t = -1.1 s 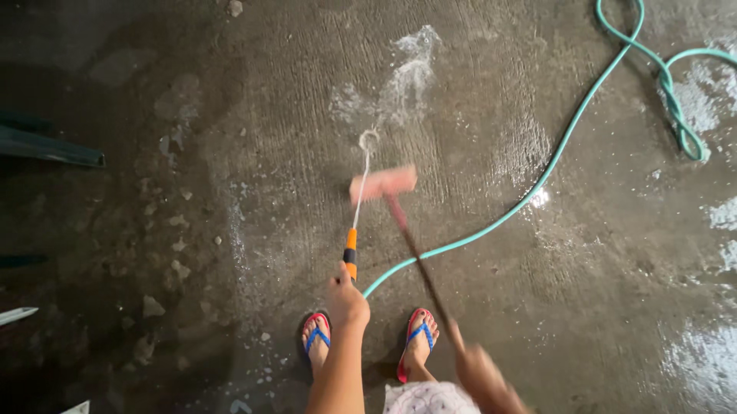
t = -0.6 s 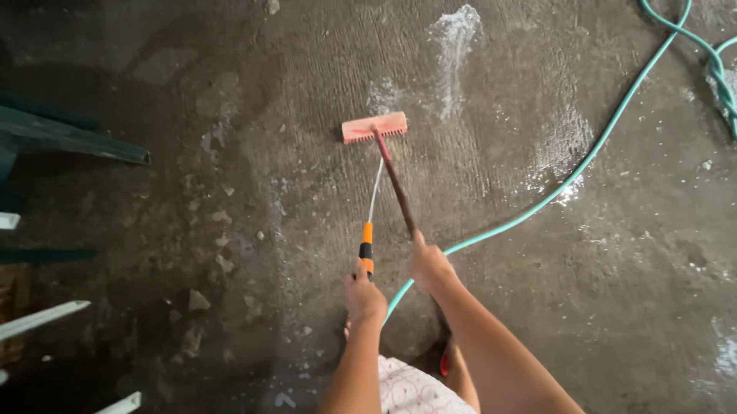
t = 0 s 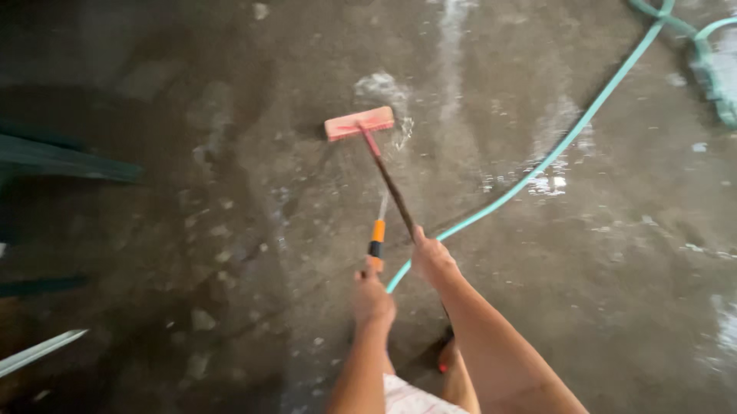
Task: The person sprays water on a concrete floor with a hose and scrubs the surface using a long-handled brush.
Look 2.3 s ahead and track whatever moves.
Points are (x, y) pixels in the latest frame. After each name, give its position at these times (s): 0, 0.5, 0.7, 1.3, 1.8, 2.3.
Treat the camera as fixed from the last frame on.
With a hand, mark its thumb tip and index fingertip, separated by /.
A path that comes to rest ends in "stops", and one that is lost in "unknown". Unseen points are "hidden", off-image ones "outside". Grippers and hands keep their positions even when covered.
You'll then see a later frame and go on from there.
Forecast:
long-handled pink scrub brush: (389, 184) (482, 219) (483, 184) (528, 157) (520, 182) (482, 194)
teal garden hose with orange spray nozzle: (375, 246) (425, 242) (425, 237) (455, 232) (472, 191) (476, 183)
left hand: (381, 291)/(366, 258) (417, 272)/(414, 246) (417, 274)/(415, 250) (450, 253)/(444, 240) (475, 220)/(465, 195) (484, 198)/(477, 197)
right hand: (420, 251)/(420, 233) (512, 301)/(509, 275) (513, 258)/(513, 236) (560, 233)/(560, 213) (551, 251)/(551, 222) (539, 271)/(530, 243)

